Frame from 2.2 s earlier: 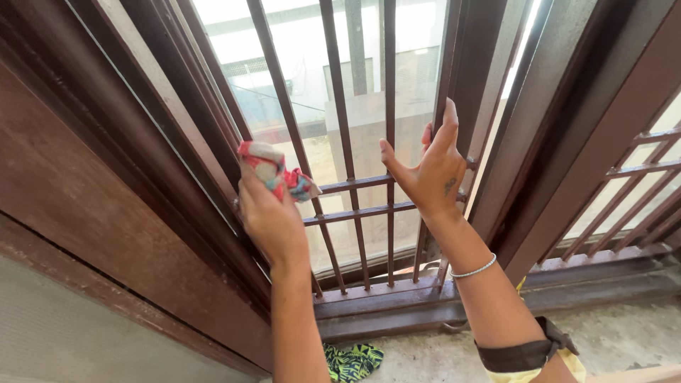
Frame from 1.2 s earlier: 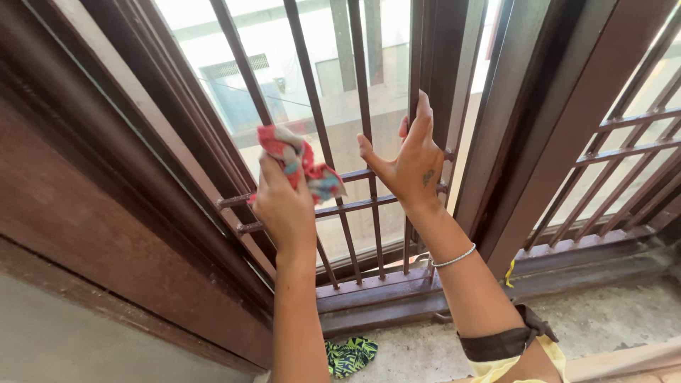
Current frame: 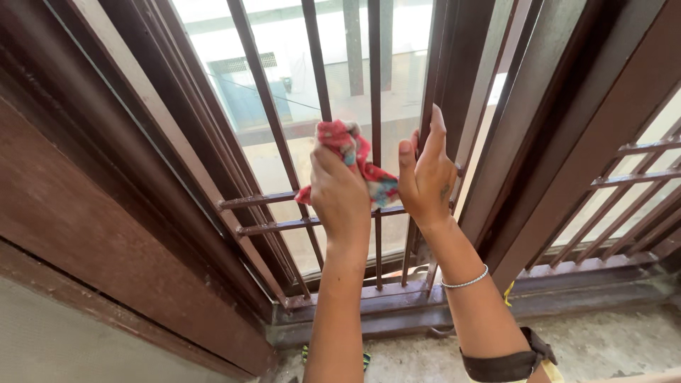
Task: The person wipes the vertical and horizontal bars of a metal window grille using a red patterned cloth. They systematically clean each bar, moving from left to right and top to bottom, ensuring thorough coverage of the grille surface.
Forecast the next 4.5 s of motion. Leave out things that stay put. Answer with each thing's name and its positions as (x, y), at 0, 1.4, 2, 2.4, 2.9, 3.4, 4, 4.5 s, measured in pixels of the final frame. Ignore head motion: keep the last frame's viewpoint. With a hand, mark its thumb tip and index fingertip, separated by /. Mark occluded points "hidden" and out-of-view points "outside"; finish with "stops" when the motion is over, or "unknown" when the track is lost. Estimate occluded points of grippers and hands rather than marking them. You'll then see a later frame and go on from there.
red patterned cloth: (350, 160) (388, 144) (415, 229) (414, 297) (401, 109) (407, 118) (412, 170) (253, 228)
left hand: (352, 153)/(331, 150) (389, 161)/(371, 145) (422, 240)/(402, 222) (410, 272)/(383, 252) (375, 273)/(356, 260) (371, 288)/(356, 273) (386, 302)/(380, 293) (283, 230)/(239, 221)
right hand: (404, 140)/(439, 105) (438, 143)/(434, 108) (440, 151)/(431, 107) (432, 262)/(403, 255) (399, 120)/(415, 81) (406, 126)/(442, 94) (422, 193)/(433, 153) (362, 229)/(415, 158)

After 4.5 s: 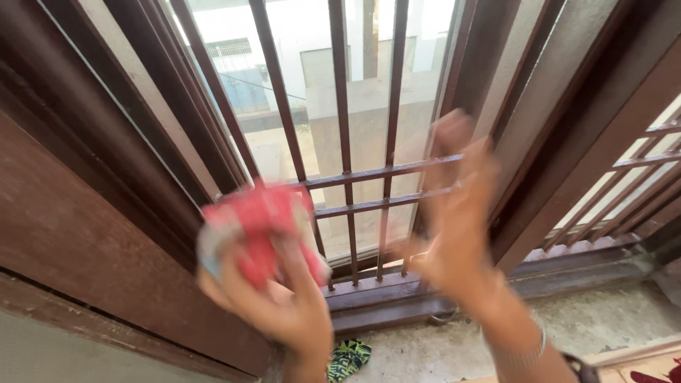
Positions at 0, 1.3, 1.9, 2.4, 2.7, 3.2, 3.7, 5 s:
red patterned cloth: (262, 232) (269, 176) (310, 291) (316, 166) (317, 174) (369, 221) (369, 167) (387, 114)
left hand: (295, 232)/(245, 225) (271, 160)/(224, 148) (296, 257)/(265, 245) (310, 155)/(282, 155) (315, 166)/(284, 167) (379, 215)/(339, 200) (353, 162)/(337, 151) (316, 201)/(285, 190)
right hand: (387, 228)/(446, 147) (416, 113)/(434, 106) (418, 117)/(436, 107) (414, 119)/(434, 106) (412, 125)/(433, 110) (418, 121)/(436, 106) (420, 118)/(436, 104) (376, 111)/(409, 92)

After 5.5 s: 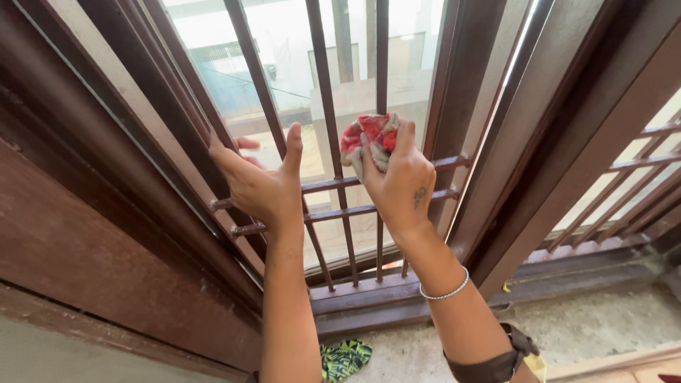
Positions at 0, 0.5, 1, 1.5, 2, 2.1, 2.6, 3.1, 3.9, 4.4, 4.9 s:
red patterned cloth: (370, 141) (374, 226) (442, 132) (439, 146) (372, 247) (360, 242) (224, 102) (229, 139) (225, 141) (316, 243) (272, 95)
left hand: (293, 124)/(216, 121) (295, 121)/(228, 118) (294, 128)/(224, 121) (293, 124)/(220, 120) (366, 238)/(343, 204) (357, 235)/(340, 205) (225, 91)/(195, 84) (210, 115)/(231, 122) (264, 140)/(201, 138) (293, 215)/(269, 209) (290, 99)/(240, 86)
right hand: (363, 143)/(390, 118) (377, 227)/(389, 203) (425, 67)/(454, 47) (417, 111)/(441, 96) (388, 207)/(369, 167) (377, 232)/(352, 176) (386, 119)/(442, 91) (384, 121)/(422, 133) stops

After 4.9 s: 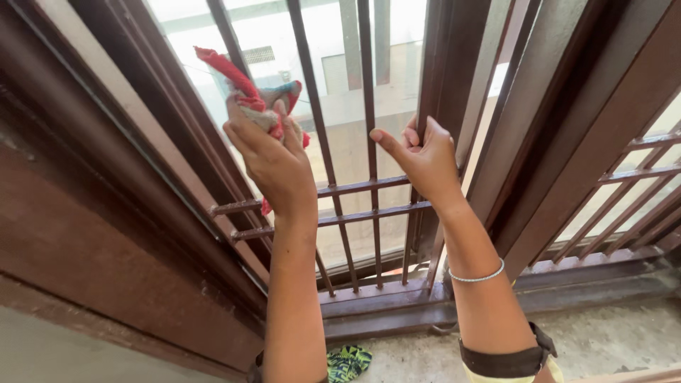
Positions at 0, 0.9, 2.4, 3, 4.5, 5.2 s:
red patterned cloth: (264, 106) (270, 169) (348, 214) (365, 68) (438, 86) (418, 104)
left hand: (282, 110)/(233, 98) (302, 192)/(268, 171) (374, 210)/(353, 197) (393, 91)/(357, 63) (322, 328)/(288, 305) (233, 110)/(206, 103)
right hand: (375, 135)/(412, 144) (374, 133)/(411, 142) (435, 111)/(412, 129) (444, 117)/(407, 117) (432, 138)/(473, 101) (418, 123)/(443, 95)

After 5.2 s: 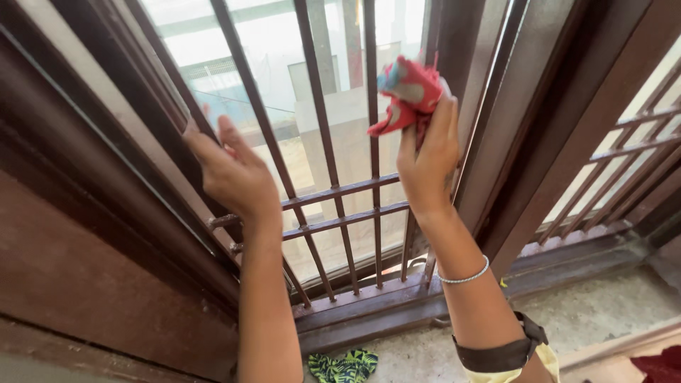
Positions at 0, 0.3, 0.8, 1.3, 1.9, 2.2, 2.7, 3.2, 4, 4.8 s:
red patterned cloth: (408, 94) (407, 113) (402, 192) (142, 33) (174, 59) (207, 109) (244, 216) (237, 17) (277, 132) (318, 38)
left hand: (221, 114)/(192, 109) (218, 112)/(217, 120) (297, 176)/(229, 161) (161, 48)/(94, 46) (182, 59)/(148, 49) (210, 109)/(185, 103) (277, 230)/(241, 210) (253, 44)/(206, 32) (286, 151)/(262, 147) (339, 55)/(300, 24)
right hand: (409, 113)/(432, 82) (412, 129)/(424, 109) (397, 216)/(396, 195) (351, 87)/(436, 17) (352, 101)/(424, 47) (350, 101)/(418, 48) (350, 103)/(418, 51) (359, 108)/(422, 61) (375, 94)/(406, 78) (434, 66)/(413, 102)

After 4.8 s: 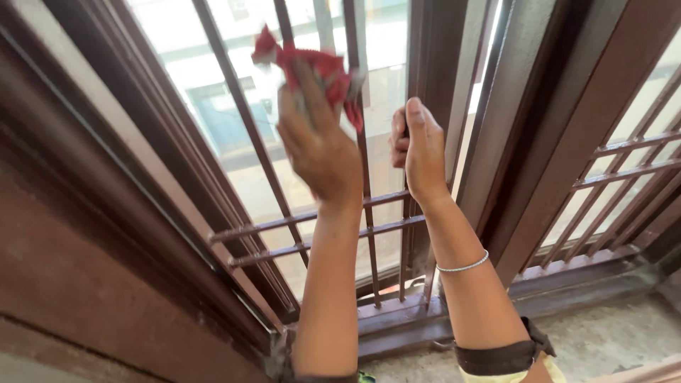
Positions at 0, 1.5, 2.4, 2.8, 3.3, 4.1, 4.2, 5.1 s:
red patterned cloth: (314, 72) (354, 46) (358, 116) (357, 122) (372, 161) (454, 211) (507, 116) (387, 141)
left hand: (333, 86)/(298, 62) (372, 71)/(330, 39) (375, 131)/(341, 121) (382, 148)/(343, 135) (387, 195)/(359, 174) (383, 250)/(337, 226) (357, 252)/(318, 233) (287, 196)/(261, 172)
right hand: (419, 97)/(402, 128) (423, 102)/(393, 128) (416, 106)/(397, 130) (416, 107)/(396, 125) (419, 112)/(401, 112) (469, 218)/(475, 192) (477, 163)/(507, 134) (391, 167)/(394, 152)

